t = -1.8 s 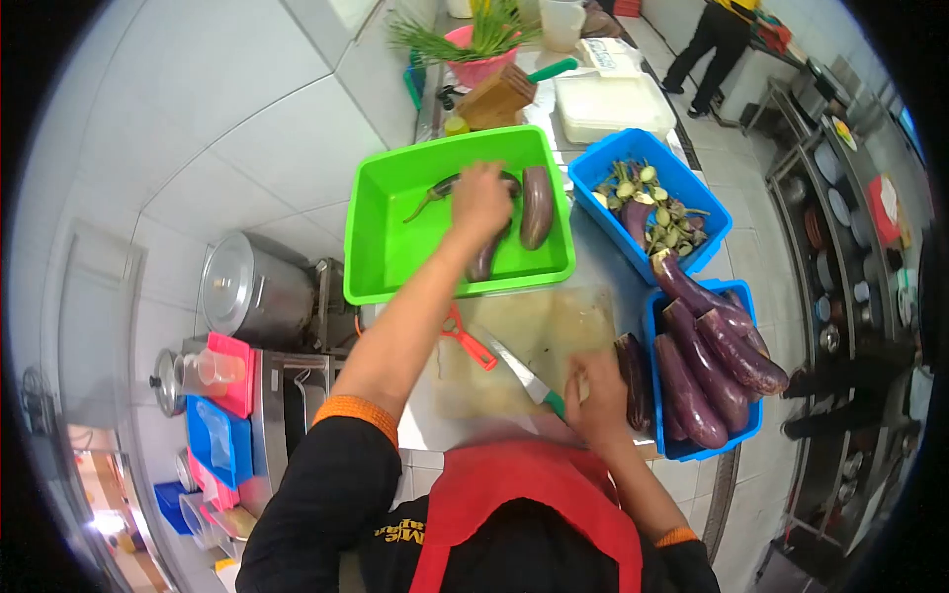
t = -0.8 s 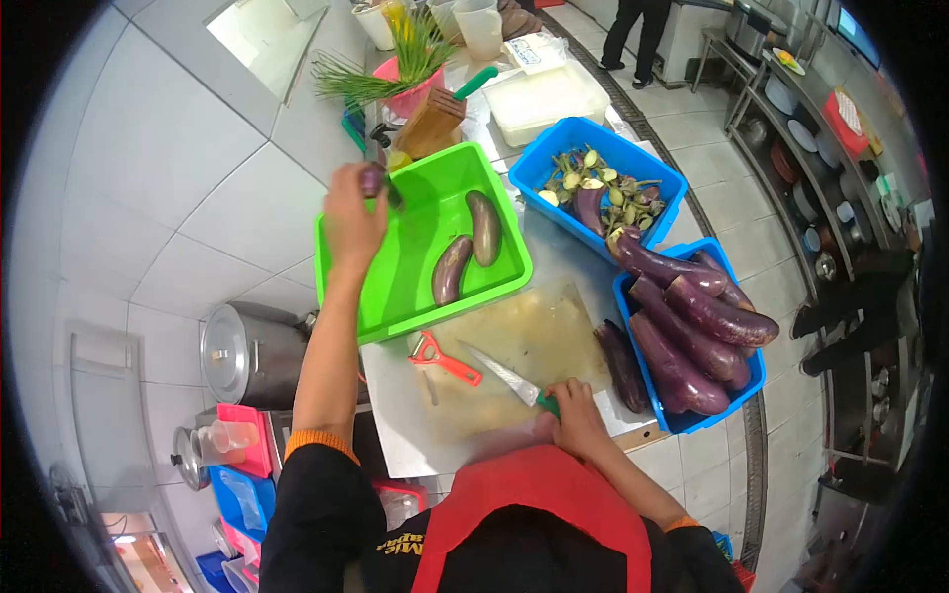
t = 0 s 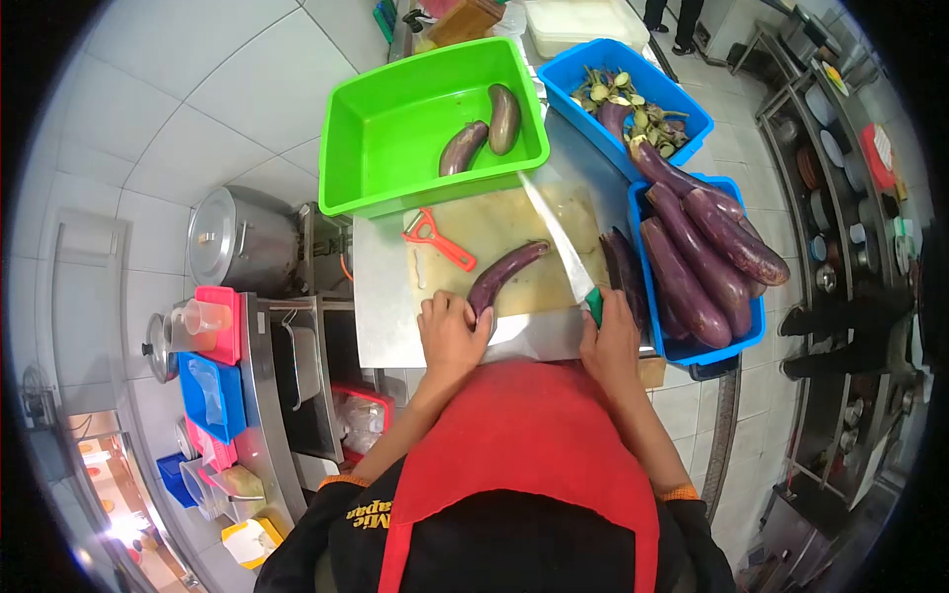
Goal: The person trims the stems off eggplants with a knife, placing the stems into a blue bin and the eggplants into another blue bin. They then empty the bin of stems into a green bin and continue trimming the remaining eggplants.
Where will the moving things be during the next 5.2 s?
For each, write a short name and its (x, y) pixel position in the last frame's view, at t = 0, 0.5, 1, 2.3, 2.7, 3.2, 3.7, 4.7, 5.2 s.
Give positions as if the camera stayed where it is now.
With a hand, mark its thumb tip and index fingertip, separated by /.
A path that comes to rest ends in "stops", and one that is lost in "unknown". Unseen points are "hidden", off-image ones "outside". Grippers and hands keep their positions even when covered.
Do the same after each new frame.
long curved purple eggplant: (500, 273) (509, 267) (498, 268) (527, 255) (519, 249) (429, 288) (419, 324) (441, 328) (440, 329)
green-handled knife: (569, 259) (556, 269) (554, 266) (549, 270) (560, 291) (512, 308) (506, 326) stops
left hand: (486, 309)/(468, 313) (504, 276)/(498, 247) (492, 293)/(473, 263) (526, 268)/(519, 249) (520, 259)/(510, 244) (414, 239)/(427, 238) (397, 276)/(412, 276) (433, 284)/(435, 283) (434, 284)/(434, 283)
right hand: (590, 306)/(603, 285) (575, 312)/(591, 313) (582, 308)/(589, 310) (571, 309)/(576, 307) (576, 335)/(587, 335) (551, 331)/(550, 316) (560, 178)/(557, 153) (549, 257)/(535, 233) (522, 261)/(514, 244)

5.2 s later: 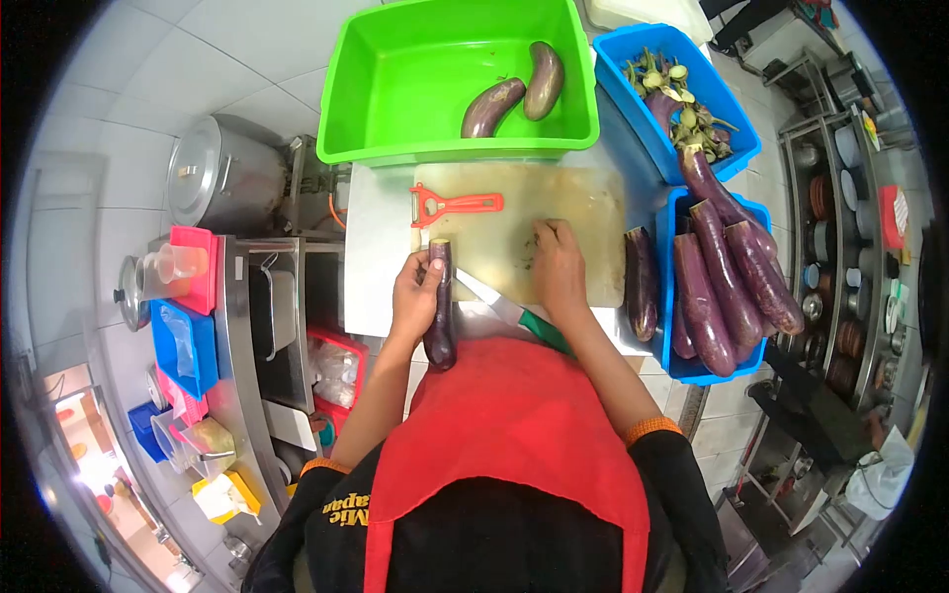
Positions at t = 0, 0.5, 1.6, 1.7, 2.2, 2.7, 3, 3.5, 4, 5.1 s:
long curved purple eggplant: (440, 305) (443, 303) (433, 297) (431, 290) (400, 284) (381, 308) (361, 323) (363, 321) (376, 310) (361, 343)
blue plastic bin: (676, 104) (676, 104) (676, 104) (676, 104) (676, 104) (669, 95) (674, 101) (696, 78) (750, 47) (506, 265)
pile of eggplant stems and scraps: (678, 107) (678, 107) (678, 107) (678, 107) (678, 107) (678, 107) (678, 107) (706, 89) (767, 51) (493, 287)
left hand: (440, 256)/(439, 253) (439, 254)/(436, 252) (419, 249)/(430, 247) (411, 243)/(429, 247) (349, 222)/(393, 217) (335, 258)/(369, 241) (314, 284)/(342, 271) (322, 280)/(348, 270) (338, 264)/(364, 256) (358, 296)/(359, 264)
right hand: (542, 246)/(536, 225) (540, 274)/(531, 268) (532, 259)/(529, 244) (528, 263)/(521, 250) (675, 92)/(674, 79) (715, 103)/(721, 107) (713, 143)/(722, 145) (757, 110)/(761, 122) (840, 118)/(845, 121) (624, 257)/(625, 250)

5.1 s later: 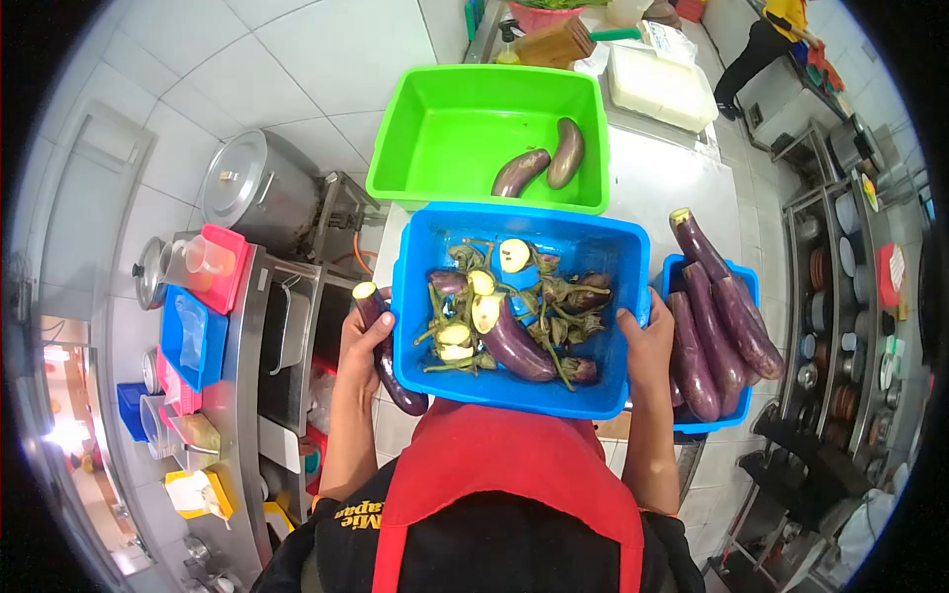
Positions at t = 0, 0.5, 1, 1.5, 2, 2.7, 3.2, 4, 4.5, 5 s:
long curved purple eggplant: (384, 356) (385, 355) (382, 346) (385, 347) (382, 360) (386, 345) (393, 342) stops
blue plastic bin: (519, 308) (522, 314) (529, 294) (562, 125) (515, 41) (488, 52) (472, 143) (607, 46) (461, 153) (678, 54)
pile of eggplant stems and scraps: (512, 314) (514, 319) (522, 299) (569, 134) (543, 60) (447, 162) stops
left hand: (392, 311)/(392, 288) (396, 314)/(398, 293) (383, 301)/(391, 279) (374, 299)/(385, 282) (368, 313)/(379, 301) (373, 299)/(382, 290) (380, 295)/(389, 289) (382, 286)/(389, 279) stops
right hand: (620, 303)/(621, 297) (621, 310)/(622, 305) (635, 301)/(633, 281) (662, 153)/(666, 135) (576, 39)/(589, 42) (526, 102)/(527, 99) (523, 198)/(529, 207) (698, 142)/(731, 122) (497, 267)/(515, 283) (705, 153)/(714, 163)

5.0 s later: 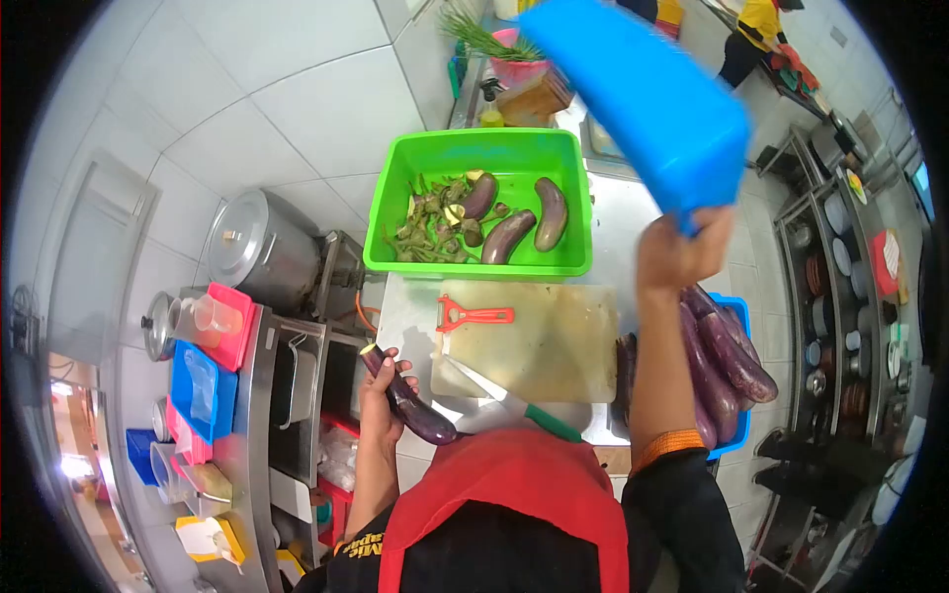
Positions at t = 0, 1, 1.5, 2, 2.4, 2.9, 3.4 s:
long curved purple eggplant: (403, 399) (401, 378) (385, 275) (393, 298) (437, 407) (367, 385) (381, 313)
green-handled knife: (515, 403) (498, 391) (569, 374) (593, 376) stops
orange-red peeler: (474, 314) (474, 314) (474, 314) (465, 324) (529, 403) (483, 375) (489, 384)
blue plastic bin: (645, 104) (665, 203) stops
green plastic bin: (480, 203) (480, 203) (488, 205) (506, 220) (486, 277) (481, 292) (464, 288)
left hand: (389, 355)/(394, 348) (381, 333)/(387, 335) (386, 278)/(383, 257) (398, 299)/(392, 288) (435, 405)/(426, 388) (358, 335)/(378, 338) (359, 278)/(398, 270)
right hand: (673, 206)/(682, 214) (526, 398)/(531, 391) (577, 409)/(579, 397) (507, 343)/(502, 326) (544, 424)/(548, 401) (511, 390)/(506, 371) (482, 404)/(493, 388)

